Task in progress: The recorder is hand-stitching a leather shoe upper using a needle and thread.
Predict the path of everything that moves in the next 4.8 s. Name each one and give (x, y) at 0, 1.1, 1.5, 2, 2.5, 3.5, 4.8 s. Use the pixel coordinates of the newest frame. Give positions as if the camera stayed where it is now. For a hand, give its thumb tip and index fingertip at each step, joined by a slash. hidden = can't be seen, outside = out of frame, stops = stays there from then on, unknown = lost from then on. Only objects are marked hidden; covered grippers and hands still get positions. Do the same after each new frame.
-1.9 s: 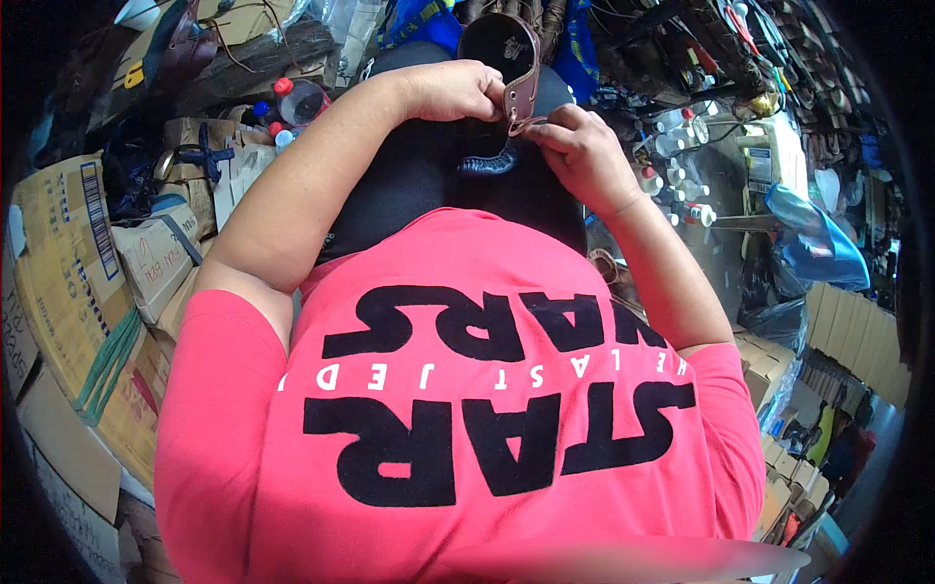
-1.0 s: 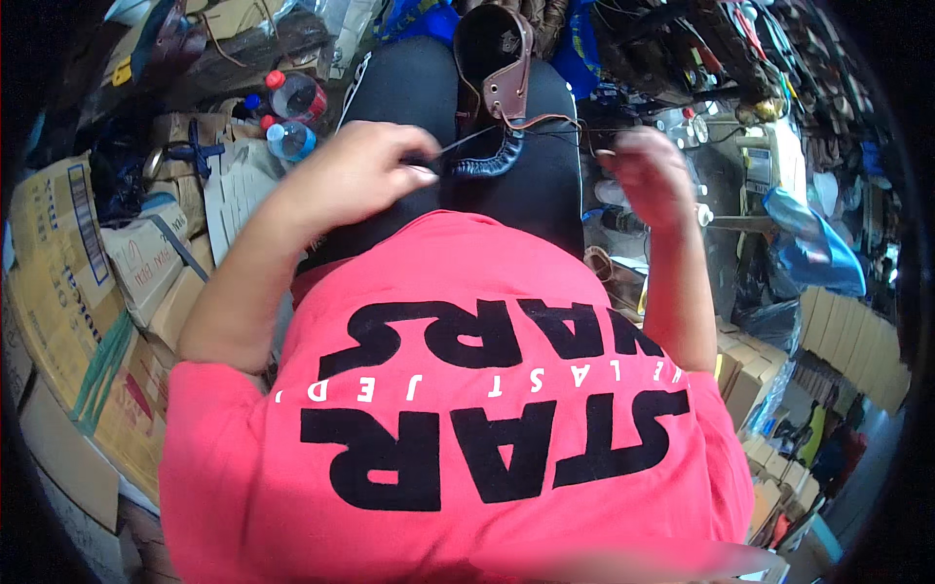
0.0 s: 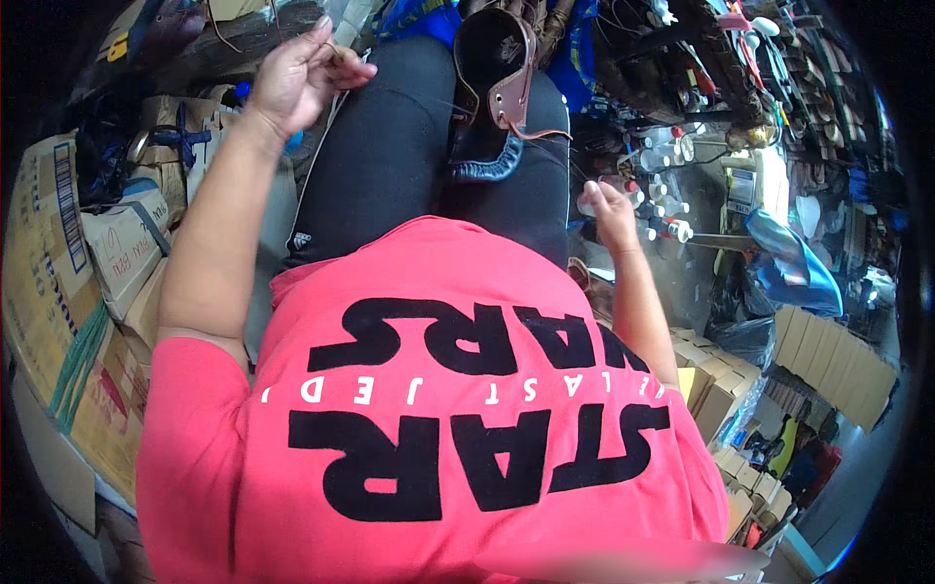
brown and navy leather shoe upper: (492, 95) (494, 105) (494, 105) (496, 105) (518, 118) stops
metal needle with dark thread: hidden hidden (518, 146) (526, 140) (560, 150) (570, 152) (573, 151)
left hand: (319, 19)/(314, 58) (501, 127)/(490, 120) (498, 128)/(491, 123) (470, 136)/(494, 113) (534, 139)/(548, 131) stops
right hand: (598, 180)/(591, 190) (538, 168)/(559, 175) (545, 156)/(536, 143) (538, 148)/(529, 136) (564, 161)/(556, 148) (586, 160)/(573, 147) (569, 154)/(558, 145)

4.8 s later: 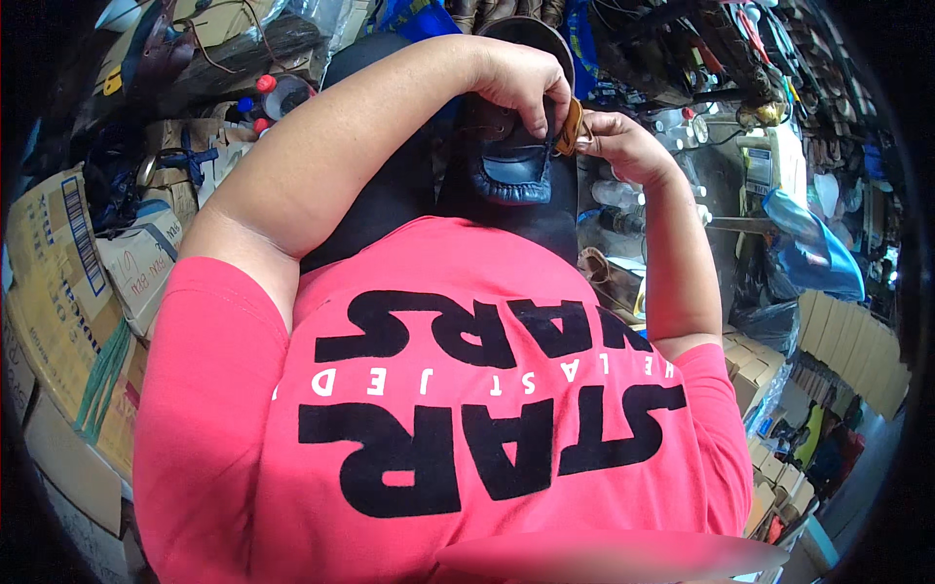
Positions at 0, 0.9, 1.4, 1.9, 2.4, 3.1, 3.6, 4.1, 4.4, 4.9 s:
brown and navy leather shoe upper: (519, 114) (489, 89) (499, 89) (499, 90) (501, 89) (498, 89) (493, 91) stops
metal needle with dark thread: hidden hidden (474, 129) (497, 120) (496, 118) (503, 118) (496, 129) (491, 138) (494, 129) (499, 130)
metal needle with dark thread: (576, 142) (523, 125) hidden hidden hidden (533, 122) (526, 128) stops
right hand: (572, 146)/(560, 137) (542, 134)/(534, 94) (538, 137)/(551, 106) (549, 122)/(549, 98) (549, 125)/(554, 104) (543, 129)/(531, 113) (539, 140)/(529, 121) (541, 145)/(530, 126) (542, 144)/(527, 127) (534, 144)/(522, 126)

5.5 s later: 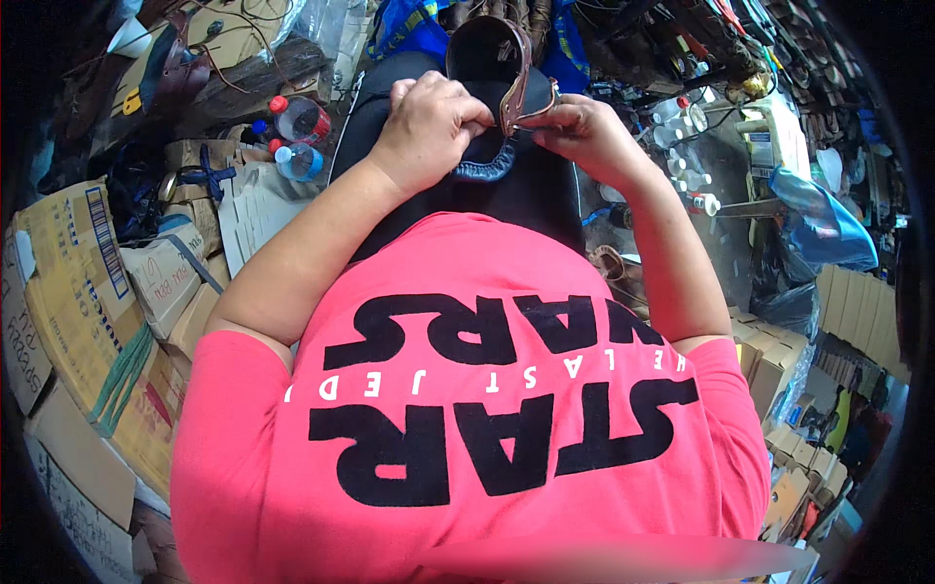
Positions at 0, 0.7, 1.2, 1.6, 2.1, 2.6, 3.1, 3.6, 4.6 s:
metal needle with dark thread: (497, 126) (490, 132) (503, 128) (513, 126) (525, 123) (552, 92) (532, 101) (567, 111) (614, 128)
metal needle with dark thread: (526, 131) (526, 131) (526, 125) hidden hidden hidden hidden hidden (355, 147)
left hand: (475, 129)/(484, 118) (478, 137)/(488, 122) (500, 132)/(496, 118) (490, 126)/(491, 115) (459, 131)/(465, 124) (484, 128)/(491, 122) (470, 131)/(472, 129) (474, 125)/(473, 125) (340, 156)/(345, 152)
right hand: (537, 138)/(524, 121) (535, 138)/(521, 123) (530, 132)/(519, 116) (515, 126)/(514, 119) (531, 123)/(533, 118) (563, 92)/(568, 89) (555, 109)/(551, 97) (548, 110)/(530, 99) (635, 139)/(630, 133)

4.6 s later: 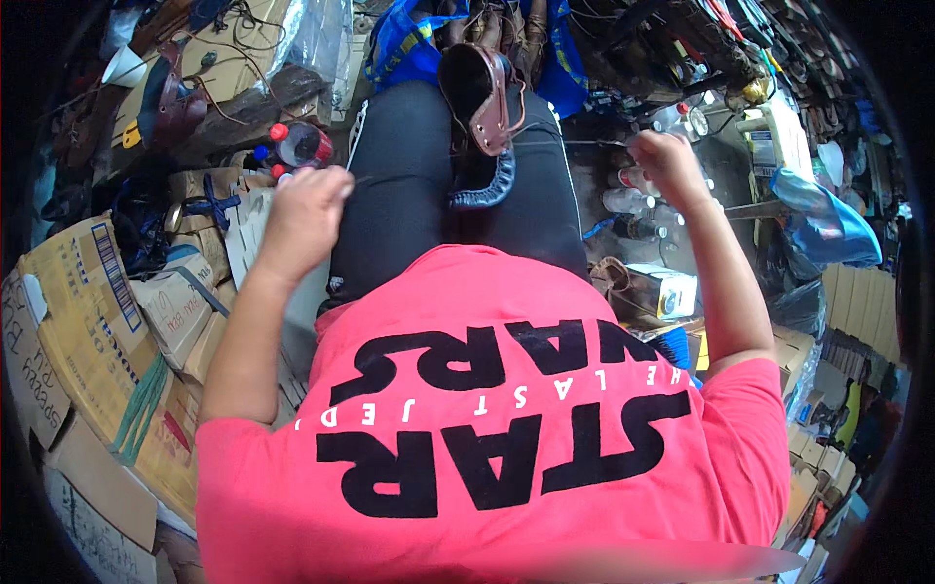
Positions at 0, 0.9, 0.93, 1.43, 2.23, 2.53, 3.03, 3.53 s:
metal needle with dark thread: (614, 143) (563, 137) (561, 137) (525, 135) (524, 148) (485, 145) (416, 142) (348, 145)
metal needle with dark thread: (355, 180) (237, 186) (242, 183) hidden hidden hidden hidden hidden
left hand: (341, 189)/(346, 185) (226, 193)/(220, 184) (240, 185)/(233, 172) (498, 141)/(492, 102) (500, 147)/(508, 133) (495, 146)/(510, 142) (484, 142)/(498, 129) (345, 155)/(335, 172)
right hand: (635, 153)/(629, 147) (687, 211)/(696, 207) (680, 211)/(686, 205) (545, 143)/(539, 132) (538, 161)/(532, 149) (540, 173)/(522, 156) (520, 145)/(506, 137) (688, 148)/(668, 143)

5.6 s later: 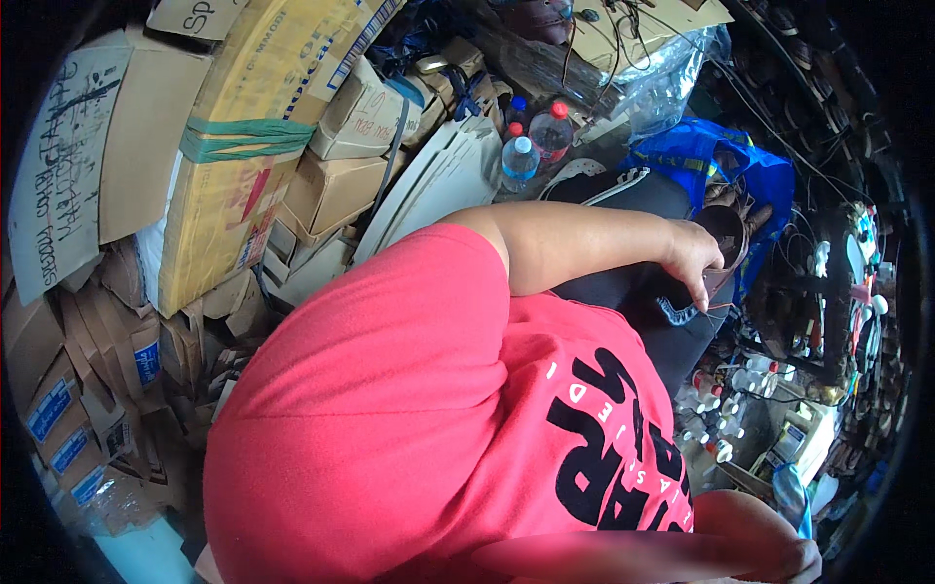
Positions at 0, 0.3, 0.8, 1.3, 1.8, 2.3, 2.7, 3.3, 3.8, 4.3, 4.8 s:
metal needle with dark thread: hidden hidden hidden (693, 298) (706, 320) (693, 297) (706, 308) (702, 308) (698, 303) (698, 305) (693, 294)
left hand: (701, 315)/(702, 280) (702, 312)/(701, 279) (689, 316)/(704, 290) (690, 281)/(691, 278) (693, 274)/(709, 246) (663, 259)/(683, 255) (665, 258)/(695, 269) (661, 265)/(695, 275) (673, 257)/(684, 261) (676, 261)/(684, 264) (677, 280)/(680, 272)

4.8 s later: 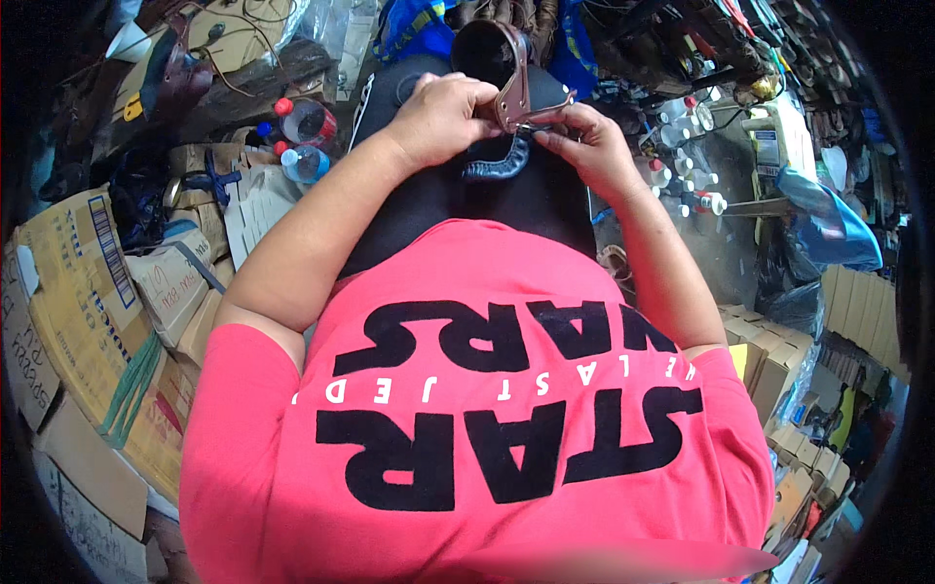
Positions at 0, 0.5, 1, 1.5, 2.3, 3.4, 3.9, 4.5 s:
brown and navy leather shoe upper: (495, 99) (491, 104) (486, 106) (505, 109) (505, 109) (505, 109) (583, 59) (505, 107)
left hand: (497, 132)/(495, 122) (486, 140)/(480, 132) (449, 134)/(455, 130) (456, 70)/(467, 94) (445, 153)/(448, 130) (460, 79)/(525, 84) (539, 42)/(510, 14) (467, 76)/(475, 50)
right hand: (540, 139)/(537, 127) (523, 139)/(531, 134) (533, 143)/(526, 135) (594, 48)/(566, 55) (532, 146)/(533, 135) (605, 139)/(599, 139) (588, 97)/(612, 80) (803, 216)/(787, 181)

